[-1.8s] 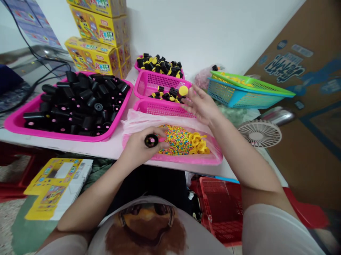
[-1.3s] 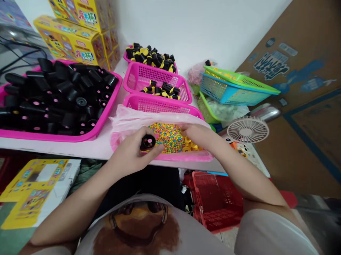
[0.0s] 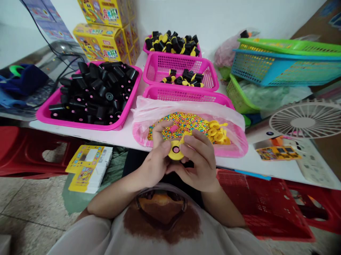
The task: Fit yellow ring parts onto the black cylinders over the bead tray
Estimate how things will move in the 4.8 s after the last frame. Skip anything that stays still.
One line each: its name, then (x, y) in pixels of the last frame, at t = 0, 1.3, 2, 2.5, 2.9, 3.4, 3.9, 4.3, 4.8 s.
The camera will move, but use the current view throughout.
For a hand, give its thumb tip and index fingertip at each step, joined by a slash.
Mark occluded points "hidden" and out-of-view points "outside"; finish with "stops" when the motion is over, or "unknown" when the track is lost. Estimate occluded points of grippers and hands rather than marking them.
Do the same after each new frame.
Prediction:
black cylinder: (175, 154) (180, 162) hidden hidden hidden hidden hidden hidden hidden
black cylinder: hidden hidden hidden hidden (115, 87) (162, 158) (187, 167) (197, 133) (180, 139)
black cylinder: hidden hidden hidden hidden hidden (152, 159) (176, 168) (180, 137) (168, 131)
black cylinder: hidden hidden hidden hidden hidden hidden hidden (150, 144) (162, 145)
left hand: (172, 140)/(174, 126) (173, 133)/(183, 133) (106, 107)/(106, 97) (115, 105)/(111, 88) (121, 99)/(124, 91) (169, 143)/(172, 142) (105, 101)/(102, 99) (156, 136)/(164, 134) (192, 156)/(167, 108)
right hand: (174, 158)/(173, 152) (182, 161)/(179, 152) (193, 105)/(191, 88) (182, 142)/(175, 142) (177, 143)/(169, 137) (168, 155)/(149, 145) (183, 166)/(177, 157) (188, 141)/(198, 119) (190, 152)/(188, 124)

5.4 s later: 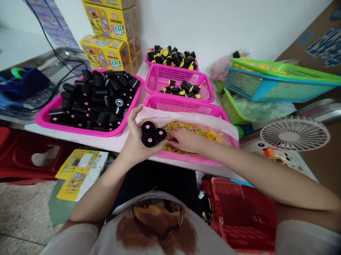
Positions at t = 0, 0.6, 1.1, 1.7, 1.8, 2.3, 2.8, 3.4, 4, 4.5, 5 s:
black cylinder: (148, 127) (146, 128) (144, 127) (147, 128) (148, 127) (147, 126) (148, 125) (155, 131) (155, 129) stops
small pink scoop: (172, 140) (175, 133) (173, 133) (170, 135) (170, 129) (160, 124) (165, 128) (170, 132) (158, 125) (175, 144) (170, 139)
left hand: (166, 141)/(147, 108) (164, 141)/(146, 108) (163, 141)/(145, 109) (163, 142)/(156, 118) (163, 142)/(157, 118) (162, 138)/(150, 112) (162, 139)/(152, 113) (165, 146)/(161, 127) stops
right hand: (167, 142)/(169, 143) (179, 134)/(172, 134) unknown

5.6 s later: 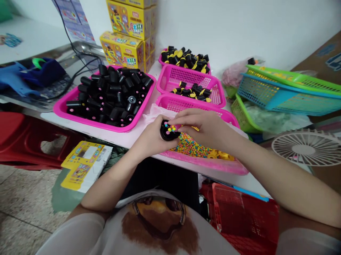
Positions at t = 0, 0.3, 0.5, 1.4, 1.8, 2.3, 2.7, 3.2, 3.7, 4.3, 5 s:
black cylinder: (175, 133) (175, 132) (176, 132) (188, 142) (194, 141) (191, 140) (191, 141) (187, 143) (188, 144) (190, 143) (186, 140)
black cylinder: (165, 125) (165, 125) (167, 125) (178, 132) (185, 133) (180, 131) (180, 132) (177, 131) (178, 131) (177, 131) (172, 129)
black cylinder: (167, 135) (166, 134) (168, 134) (176, 144) (183, 143) (179, 143) (179, 143) (176, 142) (177, 142) (177, 141) (171, 140)
small pink scoop: (173, 128) (170, 127) (179, 123) (190, 136) stops
yellow ring part: hidden hidden hidden hidden hidden (201, 131) (193, 134) (188, 138) (190, 138) (191, 138) (188, 135)
left hand: (176, 140)/(172, 126) (176, 140)/(171, 126) (177, 140)/(172, 125) (189, 150)/(185, 132) (196, 149)/(191, 133) (193, 148)/(187, 132) (192, 148)/(187, 131) (195, 151)/(185, 131) (195, 153)/(184, 132) (197, 150)/(184, 131) (194, 147)/(181, 130)
right hand: (180, 127)/(168, 126) (185, 122)/(166, 128) (197, 121)/(179, 122) (204, 153)/(201, 149) (194, 150)/(198, 143) (206, 137)/(199, 134) (209, 142)/(196, 131) (192, 155)/(187, 137) (186, 155)/(186, 136) (197, 143)/(187, 134) (183, 152)/(190, 131)

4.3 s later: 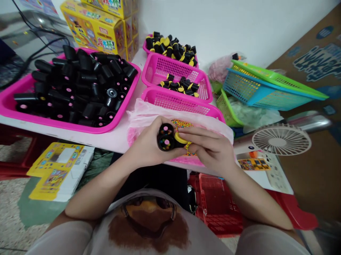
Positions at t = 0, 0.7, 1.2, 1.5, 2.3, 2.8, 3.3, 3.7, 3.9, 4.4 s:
black cylinder: (180, 143) (176, 141) (178, 147) (176, 147) (180, 147) (201, 102) hidden hidden hidden hidden
black cylinder: (166, 130) (160, 130) (161, 133) (159, 133) (165, 138) (160, 129) (176, 140) (178, 142) (180, 143) (176, 145)
black cylinder: (166, 142) (159, 142) (156, 147) (155, 147) (162, 151) (159, 144) (163, 146) (165, 148) (167, 145) (165, 147)
yellow ring part: (181, 139) (177, 136) (181, 140) (177, 140) (182, 142) (205, 98) hidden hidden hidden hidden
yellow ring part: hidden hidden hidden hidden hidden hidden hidden hidden (191, 132) (179, 143)
left hand: (188, 151)/(173, 131) (184, 149)/(170, 130) (185, 155)/(171, 134) (185, 155)/(170, 134) (183, 155)/(174, 136) (180, 141)/(170, 125) (181, 144)/(185, 134) (183, 149)/(186, 136) (187, 154)/(180, 121) (188, 155)/(176, 117)
right hand: (187, 143)/(177, 135) (173, 154)/(180, 132) (170, 154)/(184, 140) (177, 153)/(183, 139) (184, 147)/(176, 136) (203, 99)/(197, 96) unknown

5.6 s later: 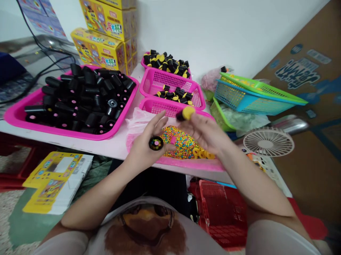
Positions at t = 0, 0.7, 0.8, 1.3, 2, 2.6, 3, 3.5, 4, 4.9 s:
black cylinder: (156, 144) (165, 146) (165, 146) (172, 147) (174, 169) (171, 176) (178, 191) (178, 186) (185, 172) hidden
yellow ring part: hidden hidden hidden (197, 137) (174, 160) (170, 166) (177, 180) (179, 175) (185, 163) hidden
left hand: (179, 147)/(169, 119) (175, 151)/(172, 147) (175, 151)/(172, 148) (181, 155)/(169, 138) (176, 153)/(167, 143) (170, 156)/(167, 148) (178, 171)/(173, 162) (171, 169)/(175, 153) (187, 154)/(179, 141) (112, 109)/(116, 101)
right hand: (185, 116)/(178, 115) (198, 149)/(192, 151) (198, 149)/(193, 152) (196, 138)/(196, 137) (171, 172)/(173, 159) (174, 175)/(170, 168) (176, 196)/(177, 176) (172, 182)/(189, 163) unknown

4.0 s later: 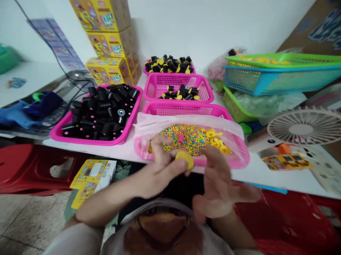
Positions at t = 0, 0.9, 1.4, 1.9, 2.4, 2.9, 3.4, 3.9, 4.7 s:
small pink scoop: (181, 138) (181, 138) (181, 138) (181, 138) (185, 138) (197, 134) (191, 141) (185, 148) (190, 141)
pair of black cylinders: hidden hidden (123, 116) (130, 114) (165, 139) (168, 141) (170, 144) (169, 143) (167, 138)
left hand: (184, 150)/(179, 137) (122, 117)/(125, 110) (126, 124)/(125, 116) (140, 120)/(136, 94) (171, 145)/(175, 126) (174, 146)/(177, 129) (173, 150)/(178, 127) (173, 148)/(179, 141) (173, 143)/(175, 134)

